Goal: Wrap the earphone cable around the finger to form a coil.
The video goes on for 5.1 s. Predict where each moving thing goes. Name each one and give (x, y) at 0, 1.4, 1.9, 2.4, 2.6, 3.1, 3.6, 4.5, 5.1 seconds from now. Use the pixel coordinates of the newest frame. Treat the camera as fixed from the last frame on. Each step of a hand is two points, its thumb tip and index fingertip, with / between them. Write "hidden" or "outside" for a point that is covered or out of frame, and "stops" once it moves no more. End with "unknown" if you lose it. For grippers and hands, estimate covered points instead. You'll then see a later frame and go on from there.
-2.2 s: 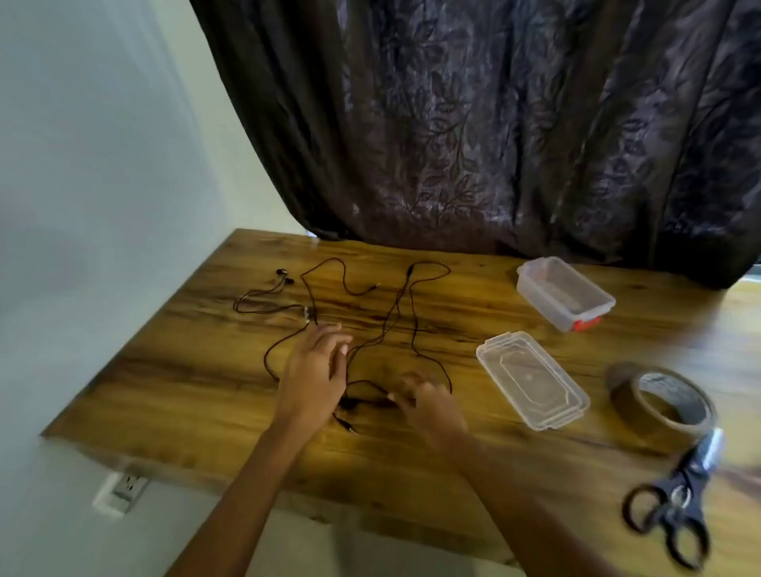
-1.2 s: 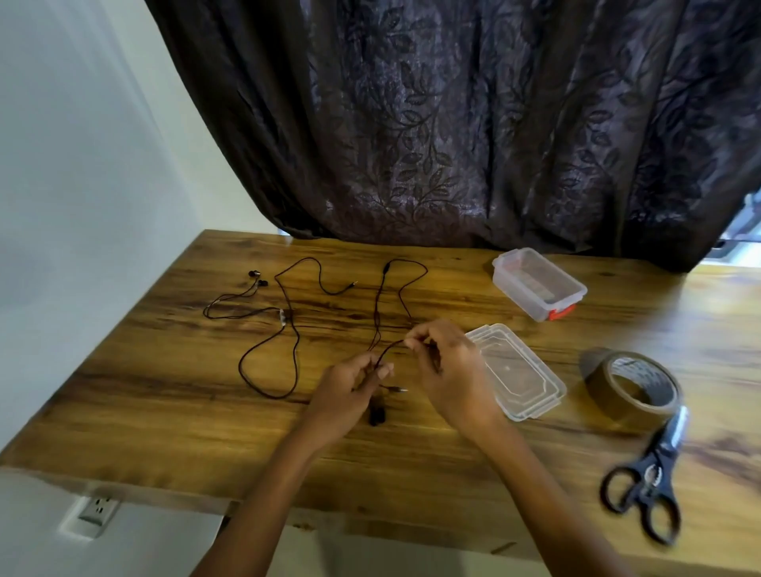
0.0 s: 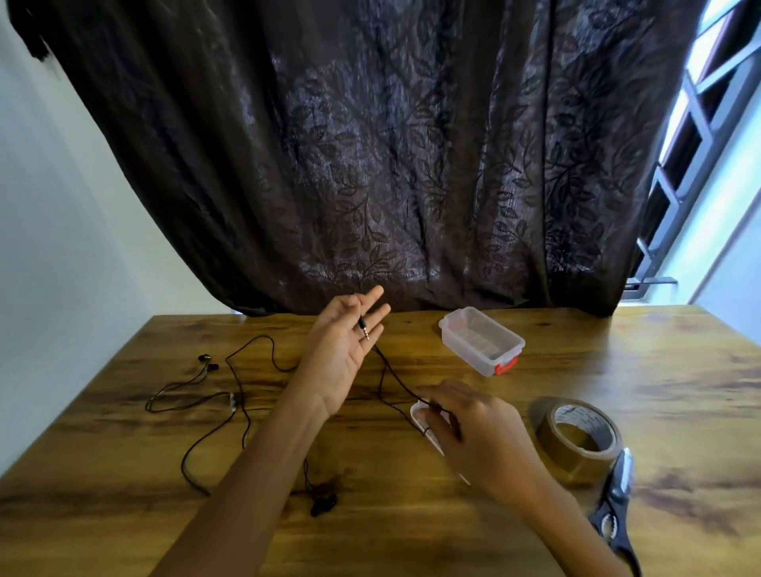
black wired earphones: (383, 387) (495, 347) (573, 322) (578, 247) (566, 232) (505, 226) (522, 196) (506, 200) (476, 188)
left hand: (361, 301)/(369, 308) (470, 121)/(511, 107) (486, 145)/(521, 141) (533, 146)/(581, 161) (529, 135)/(575, 148) (487, 119)/(519, 89) (508, 159)/(547, 152) (509, 119)/(543, 95) (475, 158)/(476, 119)
right hand: (417, 412)/(409, 395) (496, 266)/(478, 277) (523, 210)/(489, 203) (553, 109)/(554, 125) (556, 146)/(549, 174) (510, 265)/(501, 270) (543, 172)/(522, 155) (524, 252)/(512, 231) (546, 216)/(500, 200)

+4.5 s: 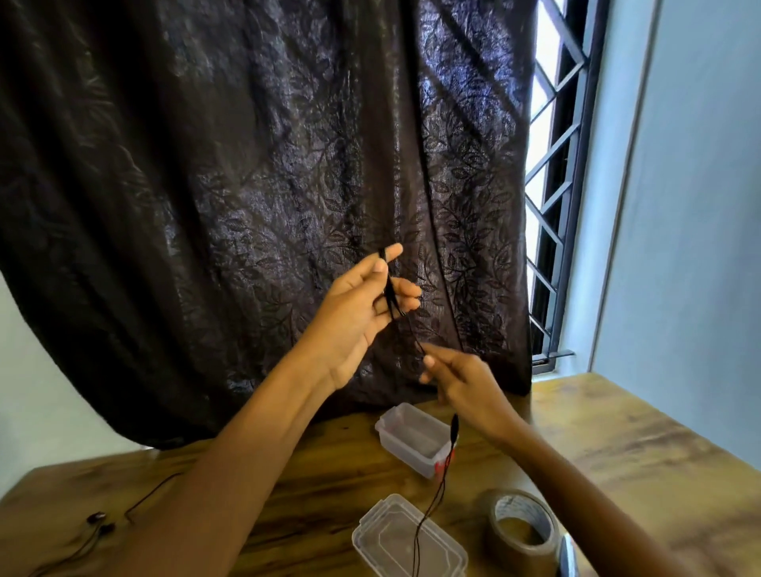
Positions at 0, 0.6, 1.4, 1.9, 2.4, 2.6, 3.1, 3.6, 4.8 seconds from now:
black wired earphones: (401, 319) (374, 312) (407, 309) (367, 296) (392, 323) (405, 333) (404, 317) (373, 308) (403, 329)
left hand: (387, 263)/(411, 244) (371, 287)/(370, 256) (394, 279)/(424, 278) (361, 268)/(356, 231) (388, 292)/(405, 289) (403, 300)/(439, 321) (389, 296)/(428, 295) (365, 292)/(379, 260) (392, 304)/(426, 304)
right hand: (428, 358)/(416, 339) (430, 334)/(393, 323) (420, 285)/(409, 296) (403, 372)/(399, 370) (407, 312)/(392, 306) (407, 296)/(405, 280) (430, 304)/(427, 305) (398, 396)/(386, 394) (420, 333)/(419, 332)

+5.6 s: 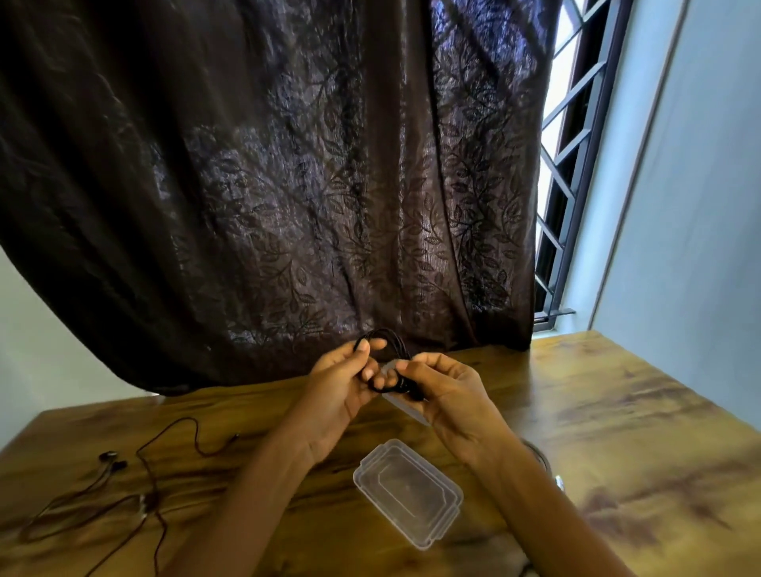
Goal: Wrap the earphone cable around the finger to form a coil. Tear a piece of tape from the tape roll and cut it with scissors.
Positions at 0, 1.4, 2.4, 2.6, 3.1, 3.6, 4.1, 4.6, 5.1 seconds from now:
black wired earphones: (388, 360) (371, 557) (403, 575) stops
brown packing tape roll: (537, 459) (537, 459) (505, 474) (479, 461) (464, 454) (469, 446) (483, 451) (473, 451) (463, 439)
left hand: (369, 341)/(390, 344) (376, 541)/(367, 543) (409, 506)/(417, 509) (426, 496)/(428, 489) (451, 455)/(460, 439) (463, 452)/(469, 428) (455, 402)/(463, 381) (455, 407)/(474, 427) (453, 413)/(468, 426)
right hand: (395, 368)/(405, 364) (411, 544)/(409, 549) (519, 501)/(505, 480) (491, 484)/(489, 462) (477, 498)/(475, 461) (489, 460)/(479, 442) (499, 397)/(492, 427) (492, 411)/(484, 400) (488, 441)/(490, 418)

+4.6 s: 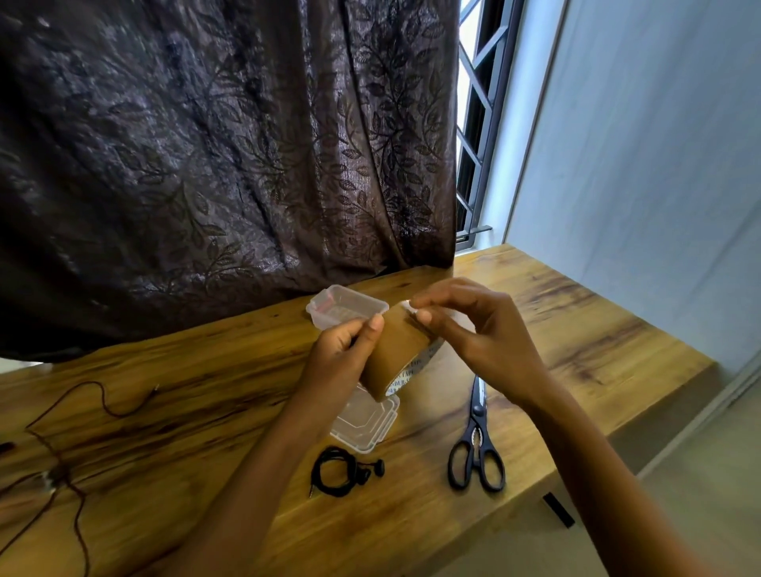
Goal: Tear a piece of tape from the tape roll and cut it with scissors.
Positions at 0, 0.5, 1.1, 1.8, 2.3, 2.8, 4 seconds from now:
brown packing tape roll: (401, 350) (391, 340) (385, 342) (386, 346) (390, 345) stops
left hand: (382, 315)/(402, 332) (381, 321)/(396, 331) (372, 325)/(388, 333) (384, 324)/(393, 336) (390, 327)/(400, 335) (390, 337)/(404, 341) (373, 329)/(395, 331)
right hand: (418, 313)/(410, 304) (416, 342)/(417, 320) (417, 333)/(414, 316) (419, 337)/(416, 324) (416, 338)/(414, 337) (412, 343)/(416, 326) (416, 342)/(417, 315)

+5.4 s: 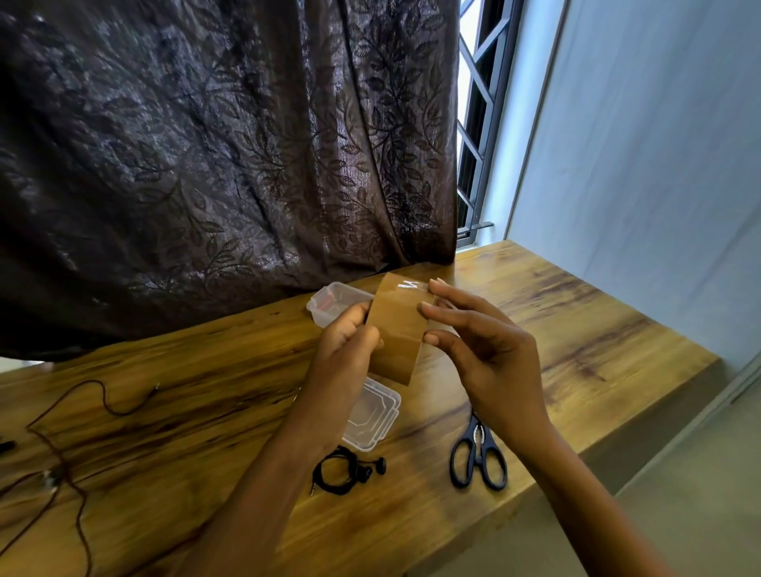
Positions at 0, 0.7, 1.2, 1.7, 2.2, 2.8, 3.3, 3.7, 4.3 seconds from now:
brown packing tape roll: (396, 328) (398, 331) (406, 336) (404, 336) (409, 341) (402, 343) (411, 341) (407, 341) (405, 342)
left hand: (380, 328)/(415, 311) (377, 322)/(401, 320) (389, 320)/(424, 318) (389, 309)/(424, 318) (386, 324)/(422, 318) (385, 309)/(419, 321) (410, 339)/(434, 307) (412, 348)/(434, 323) (419, 349)/(445, 312)
right hand: (425, 330)/(428, 296) (427, 336)/(423, 304) (439, 336)/(435, 299) (438, 334)/(432, 301) (449, 334)/(440, 305) (437, 339)/(434, 307) (419, 338)/(418, 298) (412, 335)/(422, 294) (417, 324)/(422, 317)

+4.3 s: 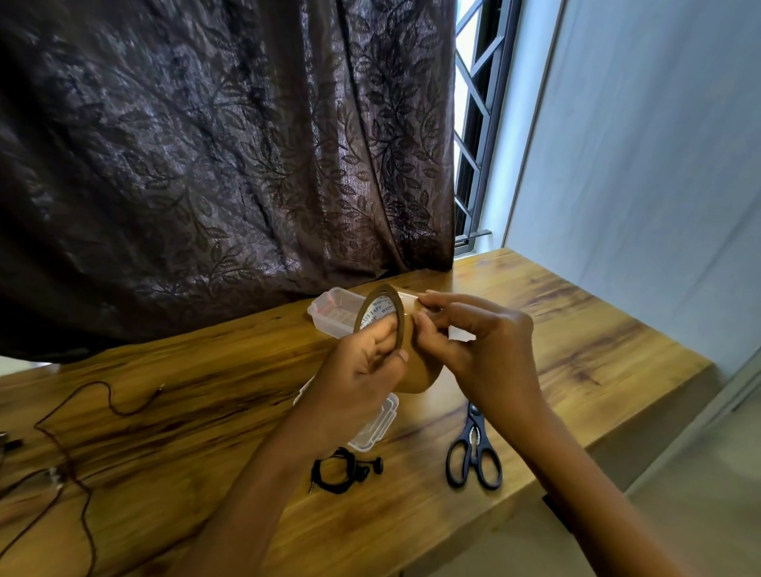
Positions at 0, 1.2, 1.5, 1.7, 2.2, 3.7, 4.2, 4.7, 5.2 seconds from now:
brown packing tape roll: (400, 338) (389, 336) (379, 329) (378, 328) (374, 328) (390, 405) (394, 396) (397, 410) (401, 417)
left hand: (413, 344)/(437, 309) (406, 346)/(429, 310) (411, 341)/(431, 302) (409, 341)/(430, 307) (392, 337)/(414, 296) (407, 361)/(410, 354) (399, 354)/(403, 336) (409, 390)/(397, 348) (393, 345)/(403, 345)
right hand: (411, 321)/(416, 315) (406, 331)/(399, 309) (405, 321)/(404, 312) (401, 319)/(405, 306) (400, 315)/(393, 291) (416, 329)/(415, 332) (408, 360)/(426, 324) (429, 340)/(438, 300) (414, 351)/(412, 313)

